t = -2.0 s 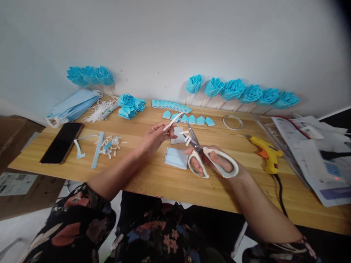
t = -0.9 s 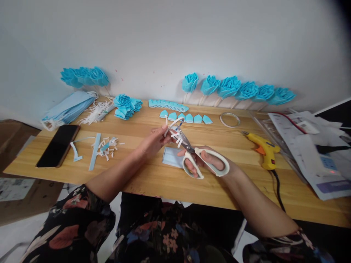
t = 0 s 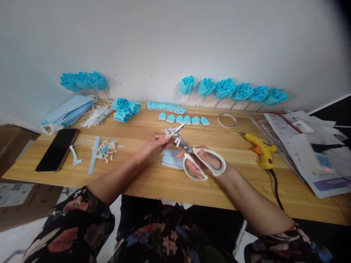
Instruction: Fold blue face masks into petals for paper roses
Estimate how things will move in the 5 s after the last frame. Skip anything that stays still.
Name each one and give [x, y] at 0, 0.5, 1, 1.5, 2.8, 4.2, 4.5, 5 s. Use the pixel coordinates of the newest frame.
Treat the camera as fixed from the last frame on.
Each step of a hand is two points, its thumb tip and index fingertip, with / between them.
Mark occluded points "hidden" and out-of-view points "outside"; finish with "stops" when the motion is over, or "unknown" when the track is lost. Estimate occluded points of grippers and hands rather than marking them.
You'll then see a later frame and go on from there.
white-handled scissors: [192, 153] [195, 150] [193, 151] [190, 149] [190, 185] [216, 171] [229, 160] [197, 166]
thin white tape roll: [178, 129] [179, 128] [183, 126] [176, 128] [170, 112] [201, 134] stops
left hand: [169, 135]/[164, 148] [169, 135]/[169, 146] [171, 133]/[175, 142] [172, 133]/[172, 143] [175, 107]/[175, 121] [180, 153]/[176, 157] [165, 142]/[160, 147] [179, 146]/[176, 150]
right hand: [199, 150]/[179, 159] [201, 149]/[183, 157] [193, 157]/[179, 154] [182, 157]/[182, 147] [187, 196]/[182, 179] [205, 182]/[202, 160] [215, 167]/[213, 152] [188, 177]/[183, 161]

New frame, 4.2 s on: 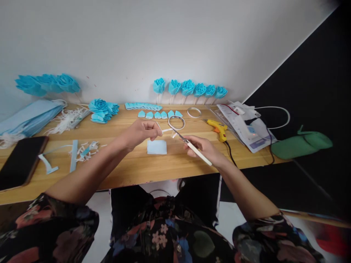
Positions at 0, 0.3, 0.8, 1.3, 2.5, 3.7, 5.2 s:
white-handled scissors: [190, 145] [196, 135] [173, 142] [171, 142] [169, 145] [178, 157] [210, 132]
thin white tape roll: [176, 123] [177, 122] [191, 126] stops
left hand: [161, 134]/[159, 138] [148, 128]/[145, 133] [160, 129]/[158, 134] [157, 129]/[157, 132] [154, 132]/[151, 136] [102, 224]/[104, 219] [182, 135]/[179, 136]
right hand: [183, 153]/[179, 141] [189, 142]/[187, 133] [170, 149]/[165, 144] [170, 147]/[164, 144] [166, 151]/[163, 145] [178, 157]/[168, 147] [223, 138]/[218, 134]

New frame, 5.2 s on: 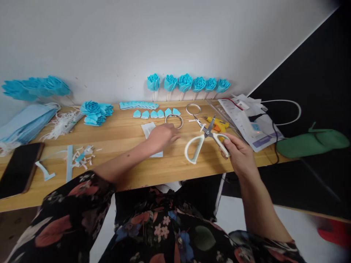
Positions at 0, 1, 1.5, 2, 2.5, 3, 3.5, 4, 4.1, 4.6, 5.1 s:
white-handled scissors: [207, 135] [193, 139] [201, 141] stops
folded blue petal: [137, 114] [137, 114] [138, 115] hidden hidden hidden hidden [118, 114] [118, 114] stops
folded blue petal: [145, 115] [145, 115] [145, 115] hidden hidden hidden [126, 114] stops
folded blue petal: [154, 115] [154, 115] [154, 115] [146, 115] [137, 115] stops
folded blue petal: [161, 114] [161, 114] [161, 114] [154, 114] [151, 116] [138, 117] [137, 116] [144, 114] [144, 116] [142, 114] [144, 116]
folded blue petal: [168, 113] [168, 113] [168, 113] [160, 113] [164, 114] [168, 115] stops
left hand: [178, 136]/[175, 137] [166, 115]/[169, 112] [134, 116]/[138, 114] [145, 118]/[148, 112] [138, 118]/[141, 117] [129, 118]/[132, 114] [124, 120]/[130, 120] [113, 120]/[121, 118] [113, 123]/[122, 121] [120, 125]/[130, 122] [126, 126]/[136, 123]
right hand: [222, 139]/[217, 134] [211, 139]/[205, 137] [189, 121]/[184, 119] [163, 119]/[157, 110] [152, 120]/[147, 112] [136, 112]/[134, 111] [136, 114]/[131, 112] [142, 113]/[139, 111] [144, 116]/[141, 116] [145, 114]/[138, 113] [143, 121]/[139, 114]

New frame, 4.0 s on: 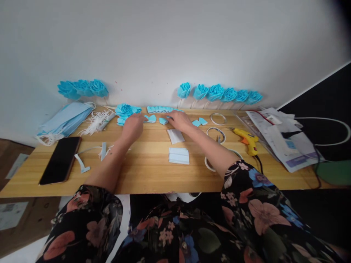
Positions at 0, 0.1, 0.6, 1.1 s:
left hand: [141, 123]/[147, 121] [141, 125]/[147, 124] [148, 128]/[156, 126] [153, 130]/[161, 127]
right hand: [168, 118]/[165, 116] [169, 121]/[166, 120] [171, 119]/[163, 117] [168, 126]/[164, 118]

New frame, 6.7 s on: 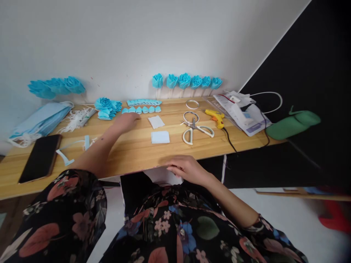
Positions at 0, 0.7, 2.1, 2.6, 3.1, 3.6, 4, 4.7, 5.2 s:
white and blue mask piece: [156, 122] [156, 122] [159, 110] [160, 116] [168, 115] [167, 118] [168, 116] [162, 115] [163, 114]
left hand: [135, 120]/[140, 118] [136, 121]/[140, 119] [161, 113]/[160, 111] [163, 116]/[163, 116] [142, 106]/[143, 104] [110, 140]/[110, 139] [151, 117]/[161, 127] [163, 112]/[165, 115] [166, 114]/[166, 115]
right hand: [167, 168]/[161, 166] [173, 139]/[169, 139] [175, 106]/[169, 102] [167, 118]/[167, 118] [173, 114]/[173, 113] [174, 113]/[174, 113] [174, 112]/[174, 113] [170, 117]/[171, 118] [172, 117]/[172, 118]

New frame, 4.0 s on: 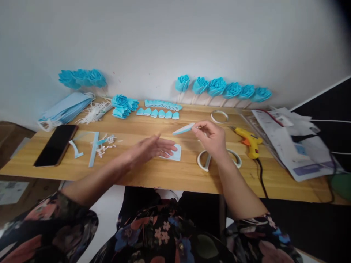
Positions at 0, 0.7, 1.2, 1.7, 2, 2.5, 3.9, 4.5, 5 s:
white and blue mask piece: [184, 129] [177, 127] [178, 126] [177, 126] [179, 129] [182, 125] [179, 126] [181, 127] [182, 128]
left hand: [162, 131]/[172, 143] [178, 127]/[181, 129] [182, 131]/[182, 128] [180, 131]/[179, 129] [180, 133]/[181, 126] [179, 128]/[182, 124] [182, 131]/[181, 137] [184, 134]/[182, 140] [180, 130]/[177, 134]
right hand: [192, 128]/[192, 129] [187, 133]/[187, 134] [189, 132]/[188, 134] [186, 132]/[187, 124] [183, 135]/[185, 116] [183, 134]/[182, 124] [184, 133]/[183, 134] [184, 133]/[185, 122] [181, 133]/[180, 122]

